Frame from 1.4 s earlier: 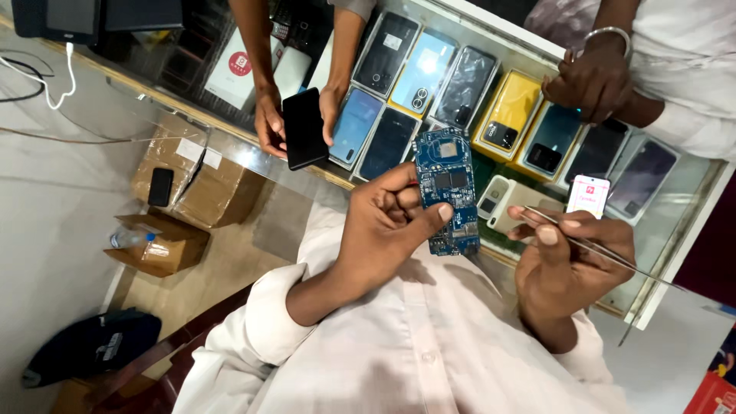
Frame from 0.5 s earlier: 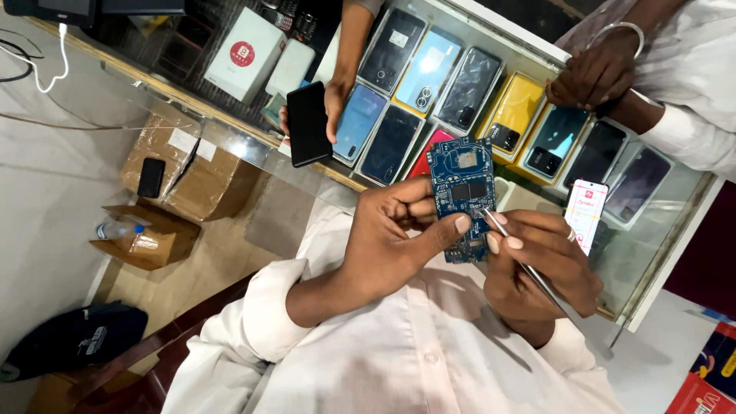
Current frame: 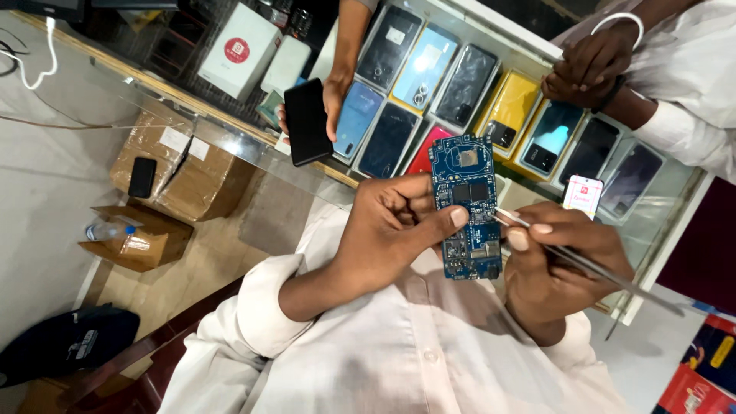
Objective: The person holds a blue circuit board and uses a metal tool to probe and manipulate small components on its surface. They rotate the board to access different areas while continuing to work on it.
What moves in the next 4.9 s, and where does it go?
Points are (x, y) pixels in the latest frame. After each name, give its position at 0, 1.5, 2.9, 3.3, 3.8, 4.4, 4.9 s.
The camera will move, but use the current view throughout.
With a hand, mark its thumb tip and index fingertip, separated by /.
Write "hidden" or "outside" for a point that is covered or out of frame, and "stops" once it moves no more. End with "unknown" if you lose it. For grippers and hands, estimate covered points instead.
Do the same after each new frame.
blue circuit board: (467, 207) (428, 217) (421, 212) (434, 217) (427, 212) (432, 213) (418, 210)
metal tweezers: (587, 263) (526, 278) (505, 266) (513, 277) (500, 269) (504, 271) (492, 266)
left hand: (461, 216)/(466, 213) (426, 227)/(437, 217) (420, 216)/(428, 212) (432, 222)/(438, 221) (428, 215)/(438, 209) (435, 214)/(442, 211) (420, 210)/(427, 209)
right hand: (522, 223)/(547, 227) (464, 230)/(479, 238) (447, 224)/(463, 231) (460, 229)/(477, 240) (453, 222)/(468, 234) (454, 220)/(470, 234) (445, 220)/(455, 228)

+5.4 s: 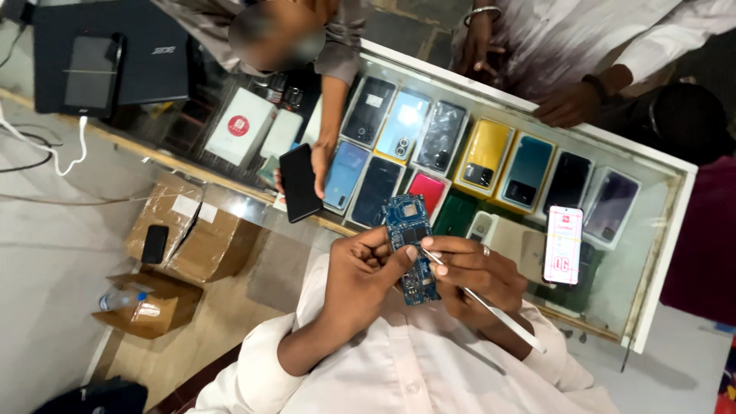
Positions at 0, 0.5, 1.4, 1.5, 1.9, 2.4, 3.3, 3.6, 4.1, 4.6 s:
blue circuit board: (412, 250) (391, 253) (429, 267) (431, 268) (434, 271) (391, 258) (394, 260) (425, 258) (460, 258) (440, 251)
metal tweezers: (483, 301) (468, 308) (495, 345) (496, 347) (600, 314) (525, 232) (509, 222) (537, 235) (565, 270) (579, 261)
left hand: (413, 249)/(417, 252) (394, 256)/(397, 251) (432, 273)/(440, 266) (431, 274)/(440, 266) (432, 275)/(441, 265) (391, 267)/(396, 250) (396, 269)/(400, 251) (424, 266)/(431, 247) (458, 265)/(467, 254) (440, 257)/(447, 243)
right hand: (434, 261)/(442, 267) (418, 273)/(432, 275) (443, 293)/(464, 295) (446, 296)/(465, 295) (573, 273)/(585, 282) (505, 213)/(513, 216) (484, 208)/(487, 206) (512, 216)/(516, 214) (541, 238)/(549, 239) (559, 225)/(567, 226)

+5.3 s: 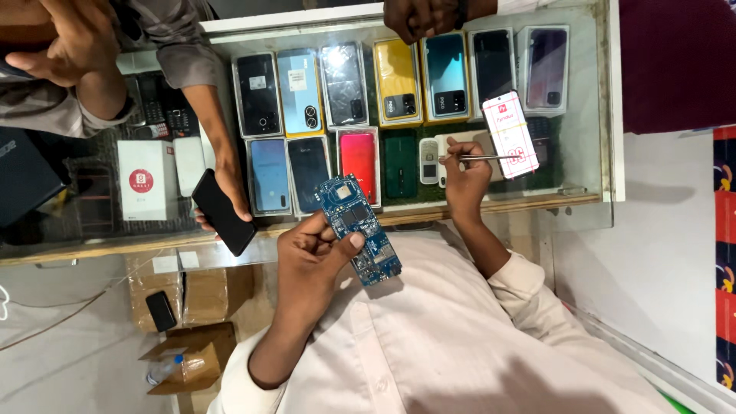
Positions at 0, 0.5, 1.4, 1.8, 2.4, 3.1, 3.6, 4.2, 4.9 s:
blue circuit board: (359, 230) (358, 238) (359, 235) (343, 215) (331, 233) (313, 233) stops
metal tweezers: (481, 158) (475, 159) (489, 210) (491, 194) (451, 262) (416, 263) (422, 251) (422, 247) (424, 235)
left hand: (361, 237)/(360, 216) (361, 246)/(360, 224) (363, 240)/(362, 223) (348, 232)/(347, 217) (339, 251)/(336, 240) (323, 249)/(321, 226) stops
right hand: (444, 145)/(448, 142) (439, 147)/(442, 143) (468, 182)/(466, 185) (442, 195)/(453, 180) (388, 236)/(412, 227) (359, 222)/(372, 231) (369, 226)/(381, 217) (366, 222)/(376, 219) (362, 218)/(372, 214)

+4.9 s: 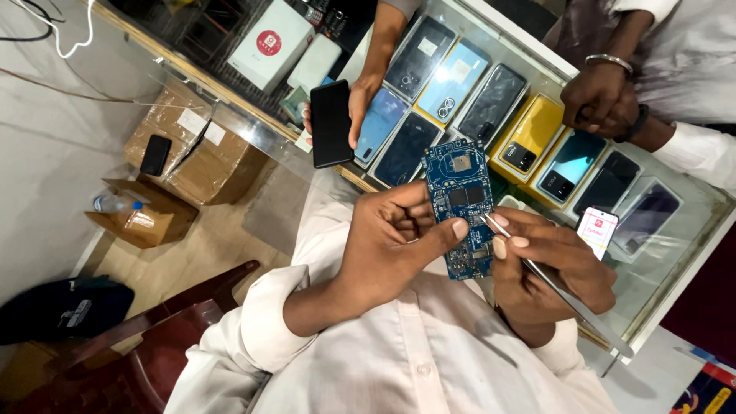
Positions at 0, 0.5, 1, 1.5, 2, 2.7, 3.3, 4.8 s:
blue circuit board: (461, 209) (457, 221) (460, 226) (455, 225) (458, 231) (457, 230) (454, 227) (467, 242)
metal tweezers: (557, 284) (529, 296) (536, 305) (528, 303) (531, 312) (526, 312) (518, 310) (584, 356)
left hand: (463, 226)/(469, 211) (459, 237)/(462, 230) (461, 246)/(463, 240) (456, 244)/(460, 240) (457, 251)/(459, 246) (457, 248)/(458, 248) (457, 247)/(458, 243) (461, 261)/(475, 238)
right hand: (501, 230)/(521, 234) (493, 233)/(505, 246) (495, 243)/(509, 255) (492, 239)/(502, 254) (483, 246)/(497, 262) (481, 246)/(494, 261) (478, 246)/(491, 262) (523, 319)/(572, 305)

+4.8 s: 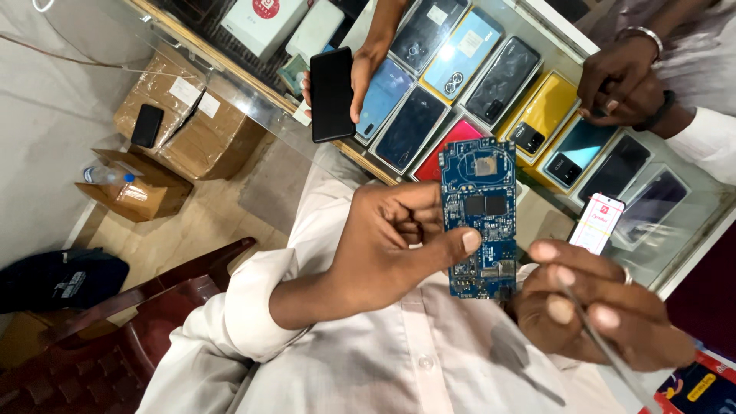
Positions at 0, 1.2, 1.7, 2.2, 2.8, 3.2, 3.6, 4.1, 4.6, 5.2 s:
blue circuit board: (480, 219) (479, 215) (471, 208) (457, 205) (452, 203) (451, 208) (451, 205) (451, 201) (443, 202) (440, 199)
metal tweezers: (600, 340) (645, 296) (524, 261) (548, 249) (559, 300) (550, 296) (545, 288) (548, 275) (537, 273) (558, 214)
left hand: (472, 239)/(488, 215) (473, 235)/(482, 217) (465, 222)/(478, 201) (450, 222)/(464, 198) (447, 224)/(458, 206) (446, 227)/(454, 215) (447, 224)/(456, 210) (449, 221)/(458, 199) (442, 221)/(449, 209) (437, 208)/(447, 190)
right hand: (535, 301)/(590, 288) (608, 244)/(627, 250) (453, 255)/(451, 240) (500, 256)/(501, 244) (506, 247)/(531, 253) (482, 237)/(511, 246) (469, 231)/(495, 239) (467, 225)/(497, 232) (467, 218)/(487, 225) outside

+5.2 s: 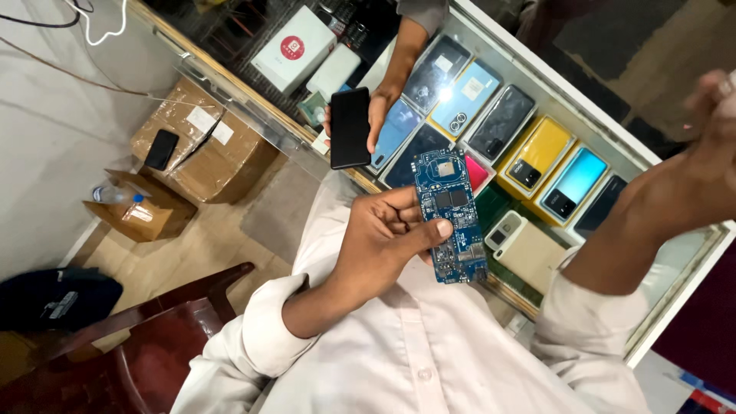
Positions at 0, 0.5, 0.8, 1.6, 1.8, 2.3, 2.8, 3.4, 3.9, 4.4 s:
blue circuit board: (450, 215) (445, 205) (429, 201) (225, 143) (201, 134) (193, 138) (231, 147) (435, 208) (451, 193) (397, 145)
metal tweezers: (550, 233) (561, 201) (600, 196) (429, 182) (346, 195) (278, 210) (317, 238) (531, 287) (564, 260) (480, 210)
left hand: (447, 222)/(455, 209) (442, 215)/(450, 196) (428, 214)/(434, 191) (246, 147)/(245, 124) (231, 146)/(228, 117) (213, 154)/(221, 128) (253, 164)/(258, 146) (463, 229)/(454, 214) (471, 219)/(471, 203) (412, 178)/(416, 162)
right hand: (717, 109)/(725, 102) (516, 189)/(552, 182) (544, 172)/(574, 177) (375, 149)/(390, 152) (299, 162)/(311, 164) (251, 184)/(265, 184) (294, 208)/(311, 209) (493, 260)/(505, 260) (516, 244)/(530, 239) (437, 196)/(451, 195)

